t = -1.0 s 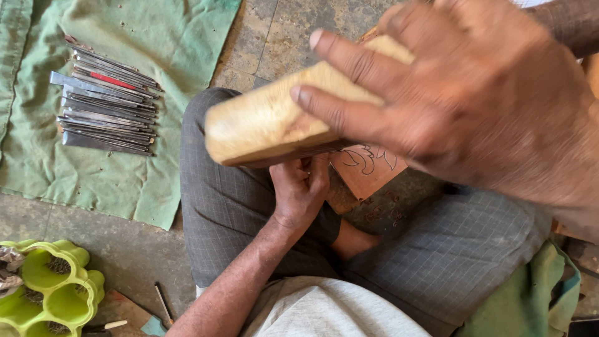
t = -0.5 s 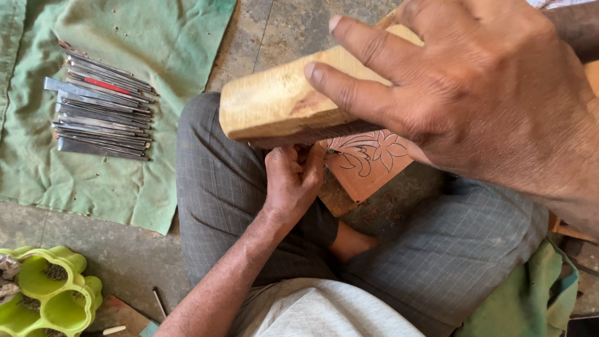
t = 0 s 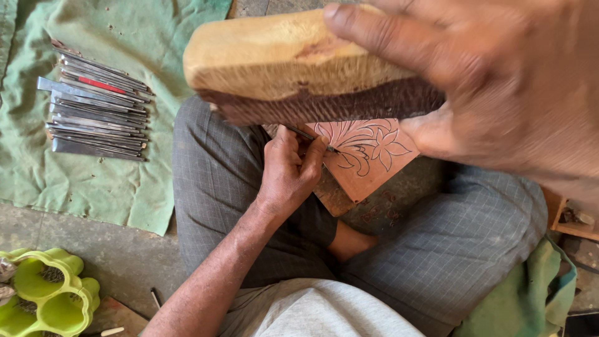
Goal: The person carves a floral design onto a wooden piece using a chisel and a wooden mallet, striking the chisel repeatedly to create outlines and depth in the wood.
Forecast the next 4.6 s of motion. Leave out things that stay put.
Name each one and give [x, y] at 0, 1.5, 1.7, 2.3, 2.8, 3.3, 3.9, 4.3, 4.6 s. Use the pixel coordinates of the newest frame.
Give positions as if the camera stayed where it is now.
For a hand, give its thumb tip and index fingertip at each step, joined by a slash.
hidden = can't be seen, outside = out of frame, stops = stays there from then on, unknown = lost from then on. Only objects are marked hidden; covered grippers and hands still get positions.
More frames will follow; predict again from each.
two-tone wooden mallet block: [316, 67] [368, 54] [370, 55] [386, 56] [389, 69] [398, 63] [379, 79] [361, 90] [353, 89]
thin metal chisel: [314, 138] [324, 126] [325, 126] [330, 128] [332, 131] [332, 131] [329, 137] [324, 145] [321, 148]
left hand: [324, 138]/[312, 135] [334, 138]/[324, 133] [334, 139]/[323, 132] [338, 140]/[328, 133] [337, 143]/[329, 139] [337, 141]/[327, 138] [338, 149]/[323, 146] [335, 153]/[323, 152] [332, 154]/[320, 154]
right hand: [378, 122]/[334, 26] [400, 111]/[381, 9] [414, 114]/[385, 21] [429, 108]/[398, 24] [440, 107]/[416, 26] [445, 110]/[412, 28] [434, 120]/[391, 42] [439, 127]/[377, 52] [425, 125]/[372, 46]

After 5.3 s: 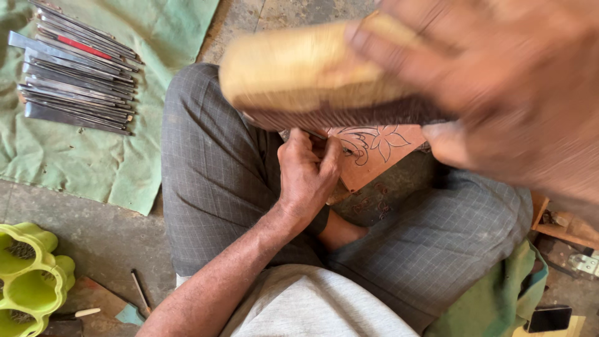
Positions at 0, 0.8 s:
two-tone wooden mallet block: [337, 77] [445, 82]
thin metal chisel: [323, 139] [308, 167]
left hand: [334, 138]/[325, 141] [337, 174]/[329, 170]
right hand: [396, 107]/[357, 43] [470, 146]/[469, 42]

